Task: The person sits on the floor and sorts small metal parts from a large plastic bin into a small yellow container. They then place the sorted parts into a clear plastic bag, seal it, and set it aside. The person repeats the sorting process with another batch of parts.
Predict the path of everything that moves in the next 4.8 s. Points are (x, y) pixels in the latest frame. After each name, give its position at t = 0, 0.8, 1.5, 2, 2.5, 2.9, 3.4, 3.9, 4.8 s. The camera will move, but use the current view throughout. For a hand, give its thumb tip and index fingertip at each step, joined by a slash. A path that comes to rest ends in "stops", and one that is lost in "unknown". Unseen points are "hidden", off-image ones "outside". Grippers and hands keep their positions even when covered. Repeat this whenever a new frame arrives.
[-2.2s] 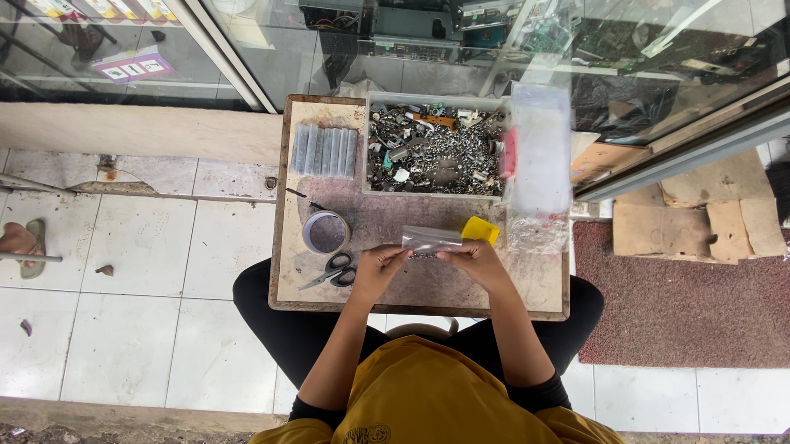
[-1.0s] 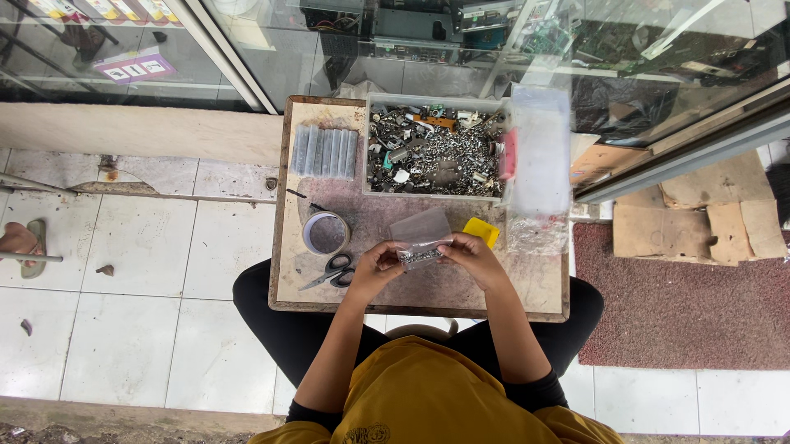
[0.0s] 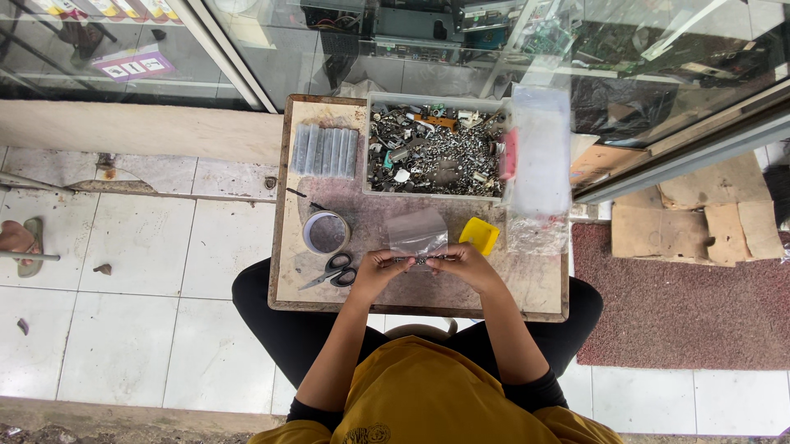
small yellow container: (479, 236) (479, 236) (479, 236) (479, 236) (479, 236) (479, 236) (479, 236) (476, 247) (493, 226)
left hand: (413, 259)/(414, 251) (413, 263)/(413, 257) (416, 272)/(413, 271) (410, 265)/(405, 265) (416, 269)/(405, 248) (419, 282)/(407, 263) (408, 259)/(388, 248) (402, 257)/(389, 236) (402, 259)/(402, 241)
right hand: (430, 264)/(427, 252) (420, 269)/(417, 253) (461, 212)/(461, 203) (466, 213)/(465, 202) (420, 283)/(419, 264) (421, 288)/(422, 265) (435, 246)/(447, 235) (465, 268)/(482, 213) (436, 251)/(432, 249)

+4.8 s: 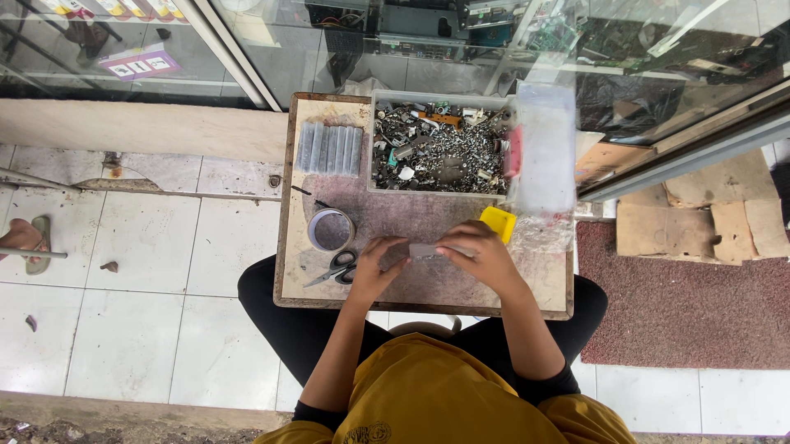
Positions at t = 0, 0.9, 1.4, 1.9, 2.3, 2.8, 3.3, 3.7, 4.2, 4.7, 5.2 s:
clear plastic bag of screws: (423, 250) (426, 229) (429, 233) (433, 237) (433, 238) (432, 239) (429, 239) (429, 241) (430, 244) (428, 252) (430, 256)
left hand: (406, 256)/(406, 238) (428, 259)/(431, 255) (408, 264)/(409, 261) (421, 265)/(414, 253) (422, 272)/(423, 259) (416, 263)/(416, 263) (414, 263)/(411, 266) (410, 265)/(409, 264) (413, 267)/(414, 264) (416, 277)/(415, 268) (412, 274)/(409, 272)
right hand: (440, 248)/(436, 246) (440, 264)/(435, 251) (446, 263)/(446, 261) (452, 258)/(453, 256) (454, 260)/(458, 256) (445, 264)/(444, 263) (434, 276)/(429, 272) (435, 268)/(431, 266) (435, 269)/(431, 262) (441, 276)/(441, 269) (449, 280)/(448, 271)

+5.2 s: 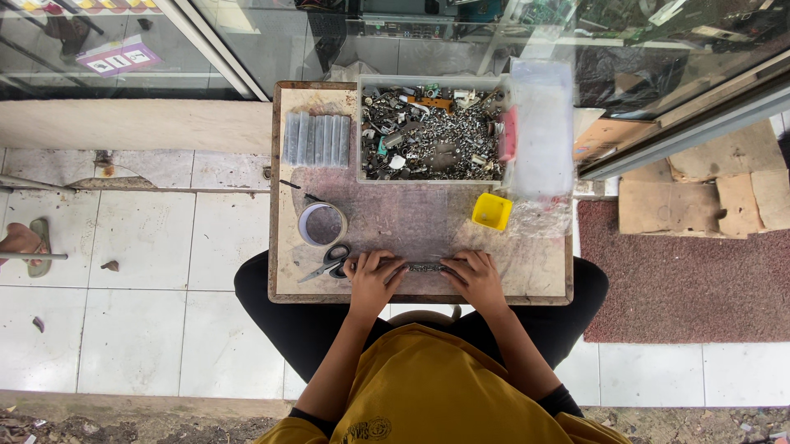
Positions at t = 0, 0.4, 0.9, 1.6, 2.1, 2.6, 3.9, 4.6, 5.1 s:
left hand: (405, 267)/(402, 265) (409, 269)/(407, 267) (411, 265)/(411, 261) (407, 260)/(404, 252) (406, 260)/(405, 256) (404, 251)/(395, 248) (404, 245)/(400, 242) (404, 252)/(401, 245) (404, 240)/(398, 235)
right hand: (444, 271)/(443, 261) (434, 271)/(433, 265) (439, 266)/(437, 258) (431, 265)/(429, 260) (436, 257)/(434, 252) (439, 245)/(441, 240) (429, 251)/(426, 247) (423, 251)/(419, 242) (438, 239)/(434, 231)

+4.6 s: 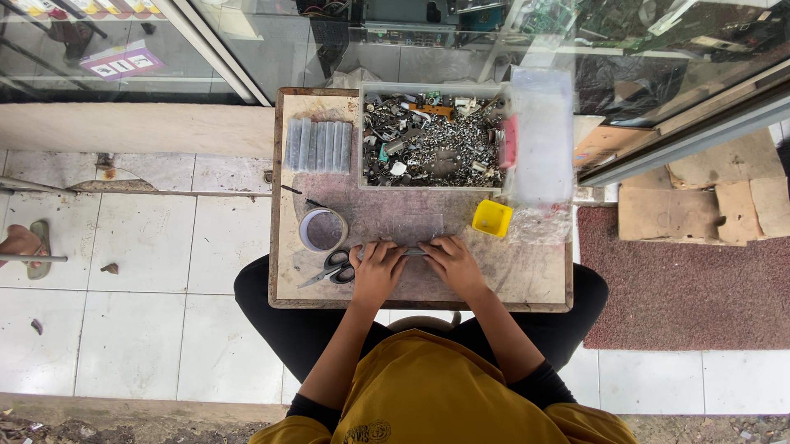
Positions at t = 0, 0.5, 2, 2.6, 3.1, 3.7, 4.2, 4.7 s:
left hand: (405, 258)/(402, 250) (405, 245)/(399, 240) (410, 244)/(408, 235) (409, 244)/(410, 239) (409, 245)/(407, 231) (410, 245)/(409, 248) (411, 247)/(412, 252) (410, 247)/(411, 246)
right hand: (424, 256)/(420, 247) (439, 245)/(435, 237) (427, 236)/(427, 232) (426, 236)/(428, 229) (425, 241)/(427, 240) (420, 236)/(423, 234) (435, 187)/(433, 185) (413, 174)/(420, 176)

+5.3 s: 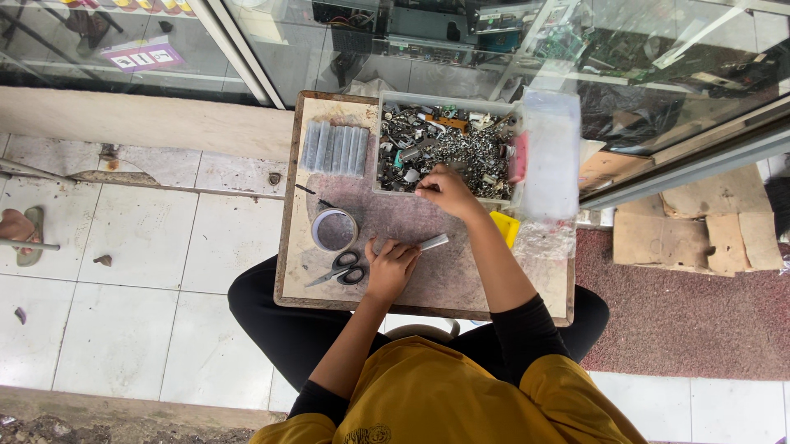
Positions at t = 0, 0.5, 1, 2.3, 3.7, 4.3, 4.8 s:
clear plastic bag of screws: (428, 244) (428, 244) (425, 248) (423, 248) (409, 249) (334, 149) (331, 134)
piece of clear tape: (422, 192) (434, 211) (433, 247) hidden hidden hidden hidden
left hand: (418, 253)/(420, 252) (419, 250)/(419, 250) (423, 253)/(421, 250) (414, 239)/(408, 246) (403, 233)/(400, 229) (337, 159)/(332, 149) (335, 145)/(327, 135)
right hand: (419, 196)/(418, 191) (429, 214)/(429, 211) (430, 250)/(431, 245) (431, 250)/(432, 247) (421, 266)/(419, 257) (427, 265)/(419, 261) (433, 281)/(422, 283)

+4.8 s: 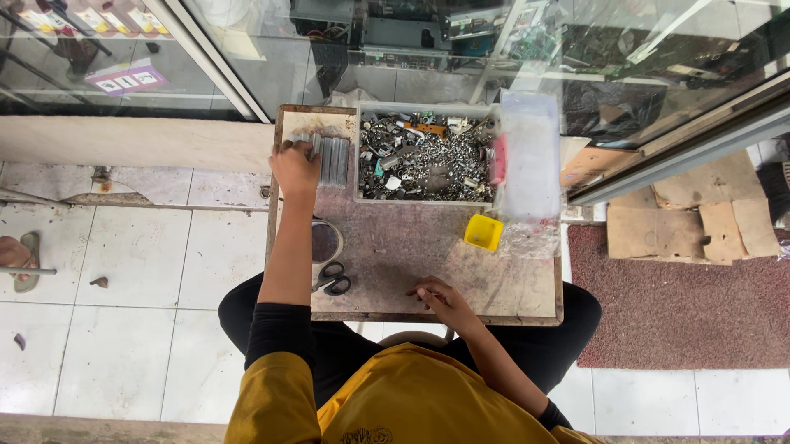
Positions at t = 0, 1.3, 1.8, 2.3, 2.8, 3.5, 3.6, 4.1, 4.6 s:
small yellow container: (483, 232) (434, 244) stops
handful of small metal screws: hidden hidden hidden hidden hidden (445, 164) (440, 164) (405, 207) (393, 224)
left hand: (318, 158)/(310, 149) (402, 241)/(389, 206) (401, 279)/(395, 255) (397, 278)/(398, 266) (392, 276)/(398, 267) (388, 227)/(398, 210) (387, 208)/(398, 191) (396, 186)/(406, 169) (390, 201)/(405, 188)
right hand: (420, 289)/(409, 291) (428, 260)/(438, 221) (450, 155)/(437, 146) (432, 167)/(435, 136) (429, 171)/(428, 147) (442, 167)/(439, 156) (437, 167)/(434, 153) (408, 195)/(394, 197) (433, 167)/(428, 162)

